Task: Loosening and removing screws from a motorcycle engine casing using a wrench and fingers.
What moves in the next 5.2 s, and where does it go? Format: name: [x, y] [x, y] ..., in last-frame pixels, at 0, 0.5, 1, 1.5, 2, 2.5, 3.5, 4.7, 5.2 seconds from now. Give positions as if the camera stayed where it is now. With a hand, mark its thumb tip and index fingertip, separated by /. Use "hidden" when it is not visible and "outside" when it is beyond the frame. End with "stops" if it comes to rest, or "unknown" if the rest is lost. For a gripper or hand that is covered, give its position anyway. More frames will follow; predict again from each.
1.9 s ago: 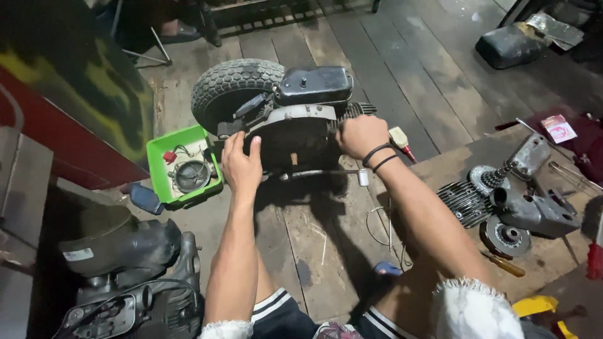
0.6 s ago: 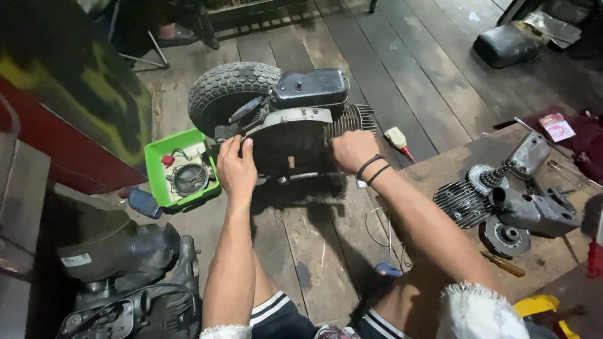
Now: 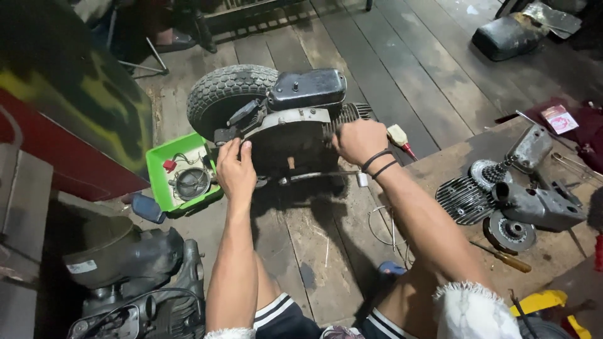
right hand: [339, 137]/[347, 140] [344, 136]/[349, 142] [341, 136]/[346, 143] [337, 140]/[346, 144] [341, 140]/[346, 145] [347, 152]/[354, 146] [336, 141]/[336, 141] stops

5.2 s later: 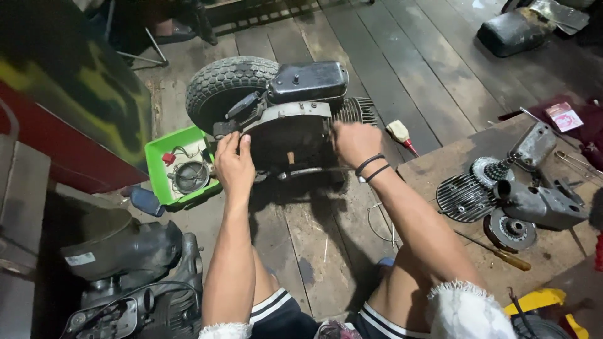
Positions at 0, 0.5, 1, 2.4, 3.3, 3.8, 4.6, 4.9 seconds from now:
small metal wrench: [333, 132] [330, 139] [336, 145] [330, 140] [328, 140] [335, 147] [324, 162] [323, 162]
right hand: [336, 136]/[337, 140] [338, 138]/[339, 139] [344, 146]/[349, 144] [333, 148]/[339, 147] [328, 149]/[334, 151] [331, 154]/[336, 155] [326, 164]/[333, 165] [326, 166]/[331, 165]

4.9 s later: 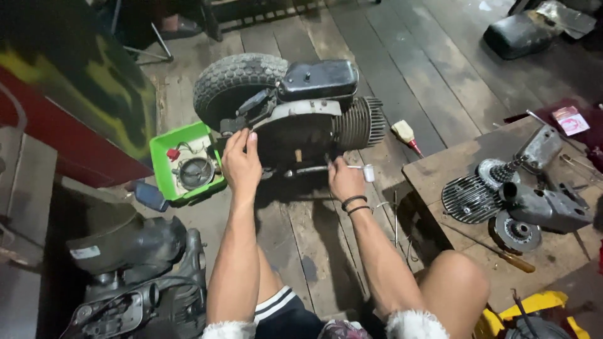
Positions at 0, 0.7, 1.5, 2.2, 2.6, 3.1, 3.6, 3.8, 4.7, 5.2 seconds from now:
small metal wrench: [330, 161] [333, 151] [332, 164] [335, 157] [339, 156] [336, 159] [349, 145] [339, 156] [331, 157] [331, 155]
right hand: [333, 165]/[338, 165] [332, 158]/[330, 160] [333, 168]/[339, 169] [336, 165]/[338, 168] [337, 161]/[335, 167] [337, 169]/[333, 174] [352, 147]/[346, 155] [343, 162]/[338, 169] [334, 163]/[334, 168] [334, 165]/[333, 170]

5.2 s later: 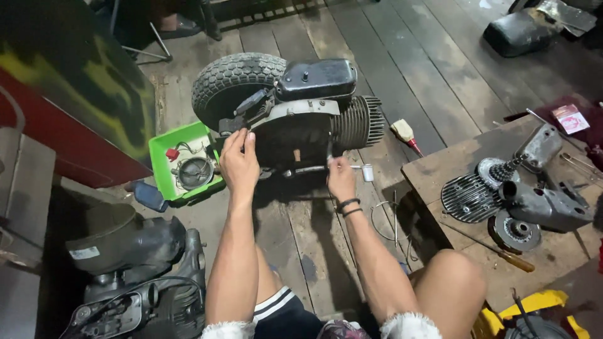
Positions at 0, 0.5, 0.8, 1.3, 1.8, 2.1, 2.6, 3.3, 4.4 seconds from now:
small metal wrench: [330, 153] [329, 157] [331, 151] [335, 148] [334, 140] [330, 137] [330, 140] [341, 119] [338, 130]
right hand: [333, 164]/[332, 168] [331, 162]/[334, 165] [332, 162]/[337, 164] [338, 156]/[342, 158] [336, 152]/[344, 155] [334, 146]/[335, 147] [336, 140]/[337, 143] [347, 123]/[345, 127] [350, 127]/[349, 131]

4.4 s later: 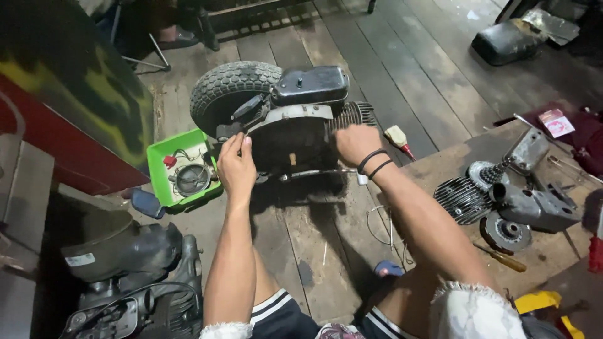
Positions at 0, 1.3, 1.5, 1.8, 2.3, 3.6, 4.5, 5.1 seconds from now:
small metal wrench: [333, 136] [331, 143] [328, 143] [330, 145] [325, 146] [334, 143] stops
right hand: [344, 132]/[344, 137] [338, 143]/[335, 146] [337, 143]/[334, 146] [335, 145]/[330, 149] [331, 149]/[328, 154] [333, 149]/[333, 147] stops

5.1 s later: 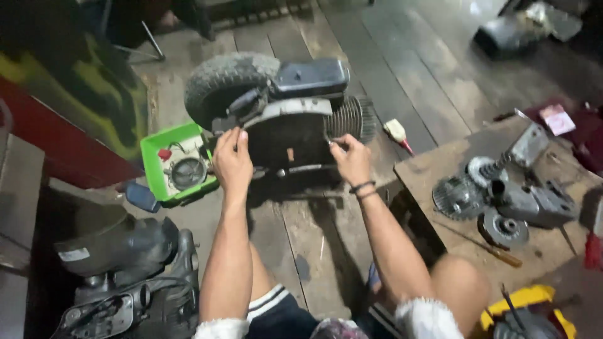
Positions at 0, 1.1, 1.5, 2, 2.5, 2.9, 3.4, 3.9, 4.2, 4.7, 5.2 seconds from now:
small metal wrench: [332, 141] [328, 143] [333, 135] [330, 133] [332, 127] [328, 134] [333, 154] [334, 137] [334, 147] [374, 134] [378, 129]
left hand: [245, 137]/[238, 131] [245, 137]/[238, 130] [244, 136]/[238, 129] [244, 136]/[238, 128] [245, 137]/[239, 129] [244, 136]/[238, 128] [244, 137]/[238, 130] [245, 137]/[239, 129] [247, 139]/[237, 129] [242, 136]/[237, 136] [244, 137]/[223, 125]
right hand: [330, 149]/[331, 144] [333, 148]/[334, 142] [333, 141]/[341, 140] [332, 136]/[340, 134] [333, 136]/[339, 134] [336, 140]/[342, 141] [336, 158]/[339, 158] [334, 149]/[337, 152] [339, 164]/[339, 156] [379, 134]/[382, 135] [382, 135]/[383, 131]

